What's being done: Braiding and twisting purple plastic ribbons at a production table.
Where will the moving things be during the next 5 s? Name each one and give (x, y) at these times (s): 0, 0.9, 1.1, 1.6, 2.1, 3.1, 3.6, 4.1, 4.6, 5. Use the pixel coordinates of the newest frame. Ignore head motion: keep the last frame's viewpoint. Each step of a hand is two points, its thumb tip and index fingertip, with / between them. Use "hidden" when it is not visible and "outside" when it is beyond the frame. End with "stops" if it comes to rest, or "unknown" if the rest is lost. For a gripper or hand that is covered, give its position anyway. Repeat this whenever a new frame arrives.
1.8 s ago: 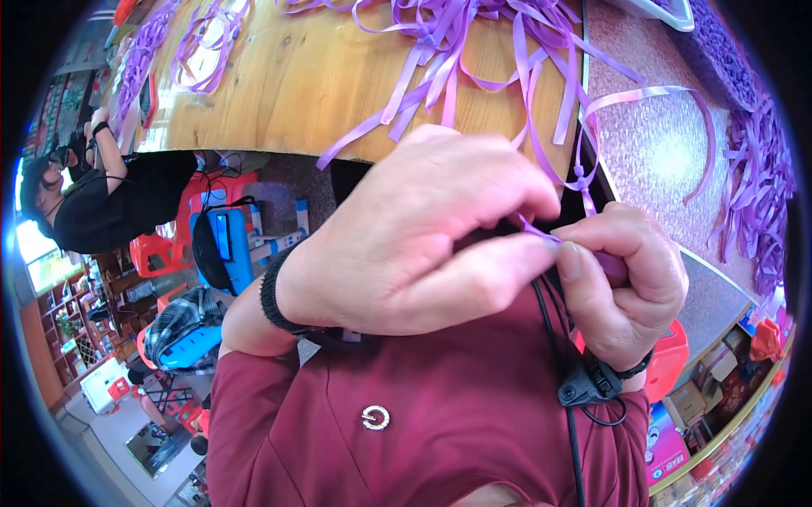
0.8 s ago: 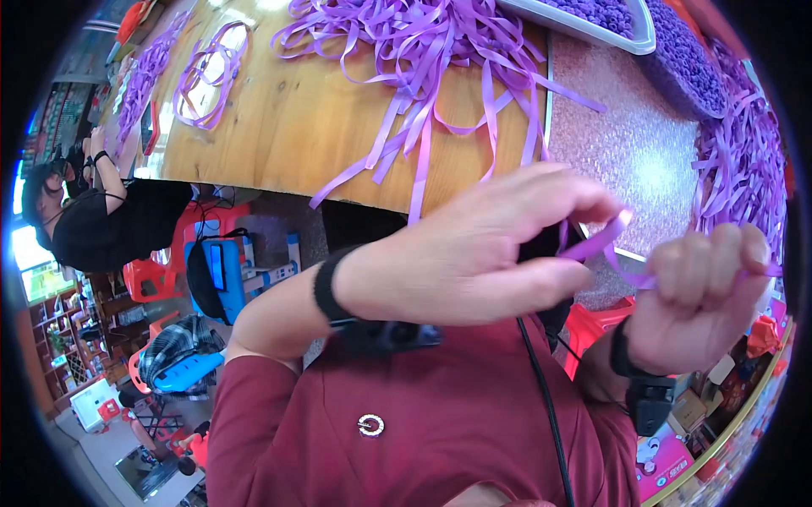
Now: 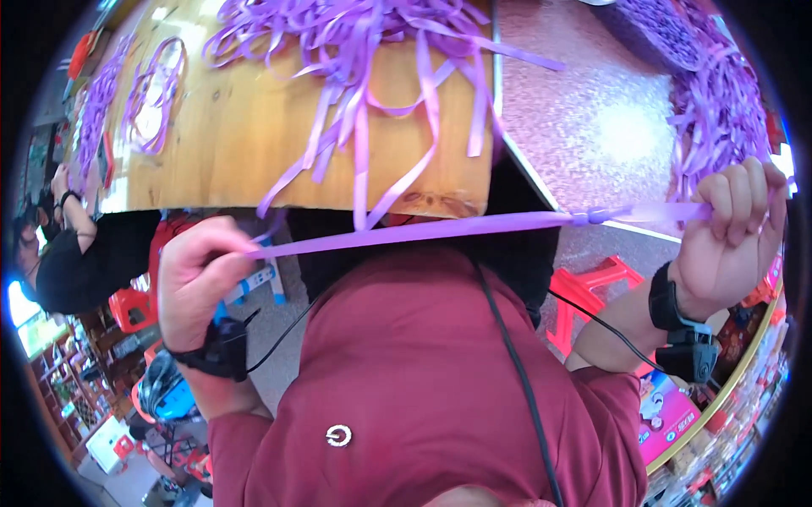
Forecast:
purple ribbon with beads and clasp: (507, 223) (406, 195) (392, 232) (374, 229) (401, 217) (400, 198) (423, 231) (421, 224) (445, 214) (458, 220)
left hand: (248, 257)/(252, 253) (328, 238)/(330, 230) (367, 249)/(360, 234) (310, 216)/(328, 197) (346, 234)/(340, 215) (391, 228)/(390, 219) (400, 238)/(414, 224) (410, 241)/(418, 214) (411, 231)/(429, 207) (432, 234)/(442, 199)

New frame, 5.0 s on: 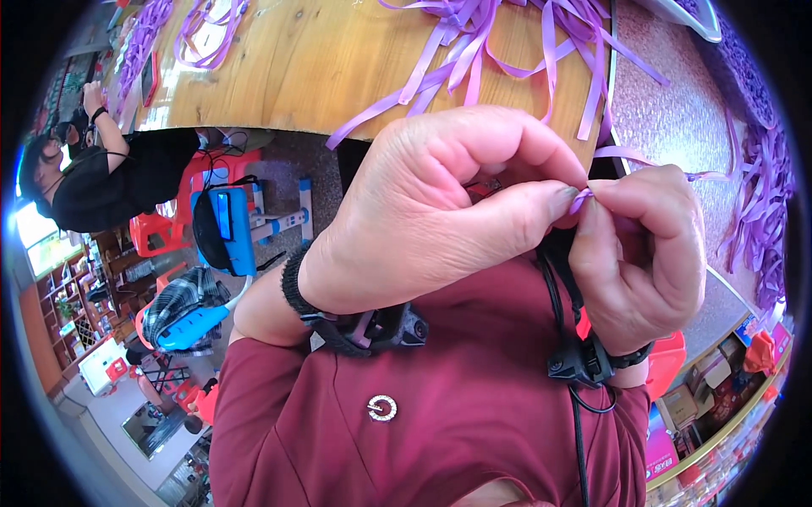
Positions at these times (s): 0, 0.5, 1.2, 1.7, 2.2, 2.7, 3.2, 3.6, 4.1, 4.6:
purple ribbon with beads and clasp: (582, 198) (574, 191) (568, 199) (546, 277) (602, 117) (619, 194) (606, 206) (571, 214) (474, 54) (491, 56)
left hand: (555, 205)/(569, 172) (526, 178)/(549, 166) (490, 182)/(513, 171) (488, 285)/(493, 273) (162, 67)/(176, 107) (575, 196)/(611, 136) (557, 193)/(607, 171) (500, 202)/(508, 192) (138, 106)/(152, 85) (136, 82)/(144, 86)
right hand: (591, 193)/(603, 185) (579, 192)/(595, 177) (592, 212)/(603, 202) (552, 282)/(566, 269) (710, 219)/(701, 190) (673, 172)/(621, 115) (646, 158)/(585, 121) (656, 233)/(643, 250) (774, 248)/(766, 243) (784, 251)/(781, 267)

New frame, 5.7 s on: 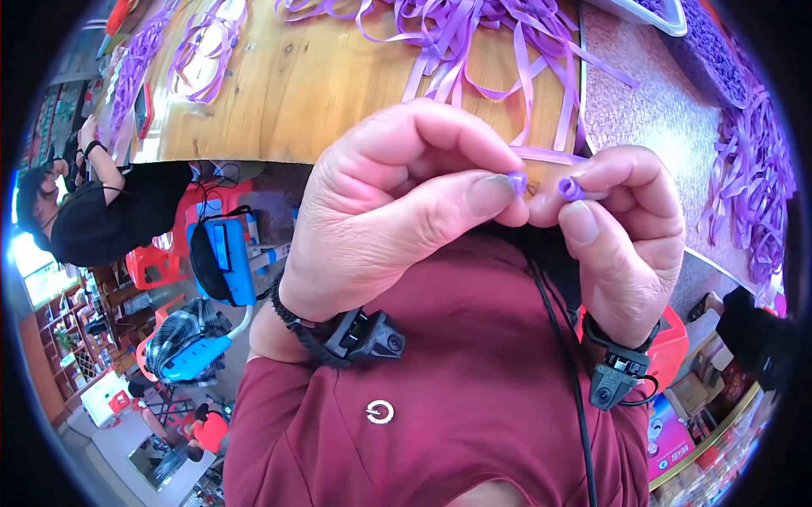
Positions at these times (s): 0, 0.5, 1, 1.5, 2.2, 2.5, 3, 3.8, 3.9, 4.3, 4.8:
purple ribbon with beads and clasp: (546, 156) (554, 152) (555, 153) (549, 153) (554, 153) (551, 154) (541, 153) (536, 151) (534, 152) (532, 153) (527, 154)
left hand: (496, 177)/(502, 146) (526, 199)/(527, 177) (503, 218)/(509, 196) (492, 223)/(499, 202) (501, 226)/(506, 205) (491, 228)/(504, 214) (465, 224)/(478, 210) (465, 236)/(468, 228) (462, 236)/(465, 231) (463, 243)/(464, 230) (469, 242)/(478, 226)
right hand: (584, 203)/(579, 167) (572, 215)/(577, 184) (546, 230)/(553, 213) (532, 230)/(535, 217) (548, 225)/(543, 203) (539, 233)/(534, 218) (510, 228)/(503, 206) (513, 242)/(513, 226) (511, 242)/(505, 229) stops

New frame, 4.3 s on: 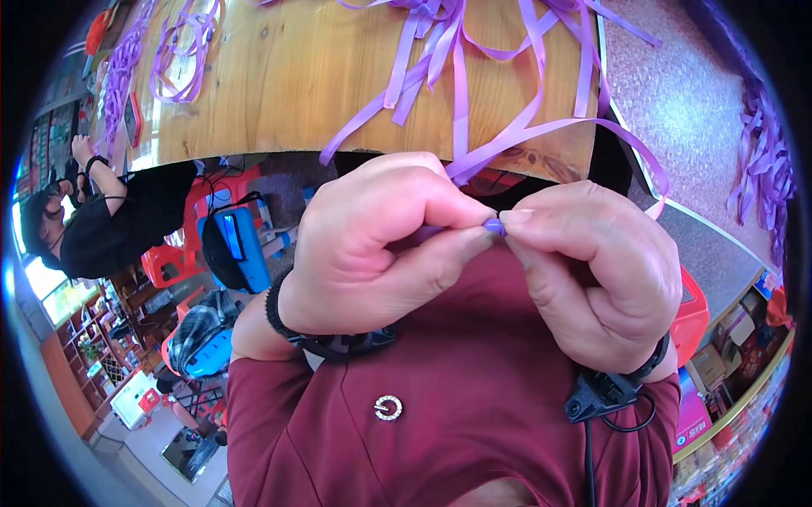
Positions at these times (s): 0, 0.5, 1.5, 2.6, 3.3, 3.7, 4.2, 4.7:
purple ribbon with beads and clasp: (552, 125) (547, 127) (516, 171) (504, 188) (501, 206) (516, 206) (515, 217) (519, 243)
left hand: (475, 235)/(475, 221) (481, 233)/(490, 219) (496, 222)/(496, 201) (480, 221)/(489, 206) (477, 213)/(481, 196) (485, 217)/(489, 195) (488, 227)/(498, 206) (491, 250)/(499, 224)
right hand: (525, 235)/(522, 224) (527, 240)/(527, 225) (533, 230)/(538, 196) (519, 235)/(525, 210) (522, 235)/(514, 196) (516, 231)/(514, 182) (503, 235)/(519, 189) (502, 284)/(521, 207)

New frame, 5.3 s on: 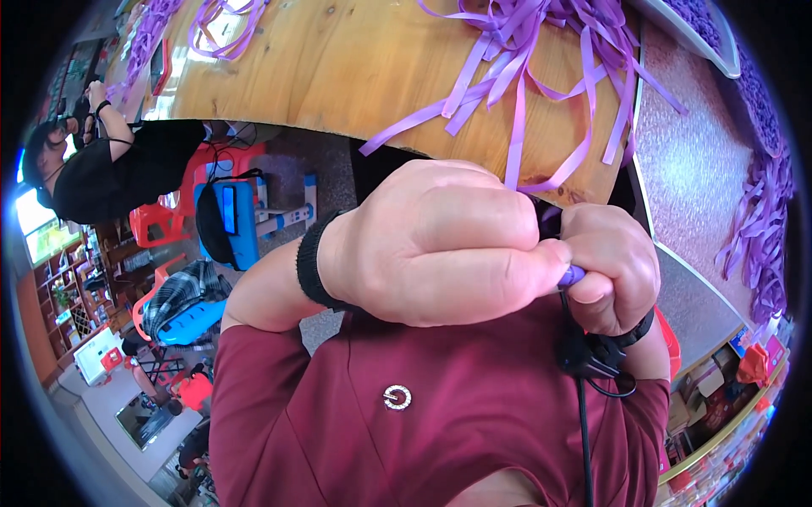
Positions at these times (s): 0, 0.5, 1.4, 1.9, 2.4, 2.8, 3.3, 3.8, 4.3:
purple ribbon with beads and clasp: (571, 274) (587, 257) (620, 227) (614, 230) (592, 213) (598, 155) (195, 21) (212, 9) outside
left hand: (533, 269)/(553, 261) (542, 256)/(571, 246) (612, 255)/(639, 236) (603, 237)/(636, 244) (595, 234)/(618, 212) (545, 164)/(575, 120) unknown
right hand: (546, 313)/(556, 254) (577, 277)/(581, 254) (654, 257)/(624, 248) (664, 254)/(618, 253) (670, 213)/(619, 245) (716, 230)/(628, 163) (670, 84)/(650, 73) (657, 91)/(641, 84) (652, 94)/(637, 86)

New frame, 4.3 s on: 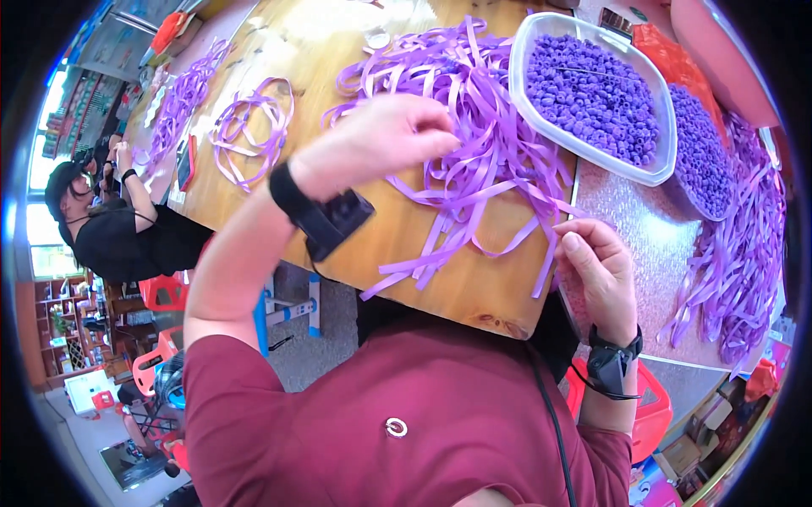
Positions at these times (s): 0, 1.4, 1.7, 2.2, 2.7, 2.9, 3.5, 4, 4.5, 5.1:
purple ribbon with beads: (553, 215) (499, 158) (507, 166) (534, 199) (481, 225) (484, 198) (504, 263) (486, 277) (494, 278) (500, 266)
left hand: (450, 140)/(439, 140) (381, 36)/(377, 40) (366, 20)/(357, 15) (507, 179)/(534, 142) (320, 232)/(352, 117) (230, 204)/(252, 133) (354, 270)/(387, 215) (392, 296)/(409, 247) (429, 321)/(432, 285) (440, 311)/(448, 295)
right hand: (570, 237)/(561, 229) (531, 182)/(525, 170) (542, 192)/(529, 177) (575, 222)/(557, 210) (600, 218)/(577, 206) (616, 209)/(610, 184) (617, 292)/(614, 201) (543, 273)/(547, 237) (459, 324)/(451, 297) (481, 315)/(480, 306)

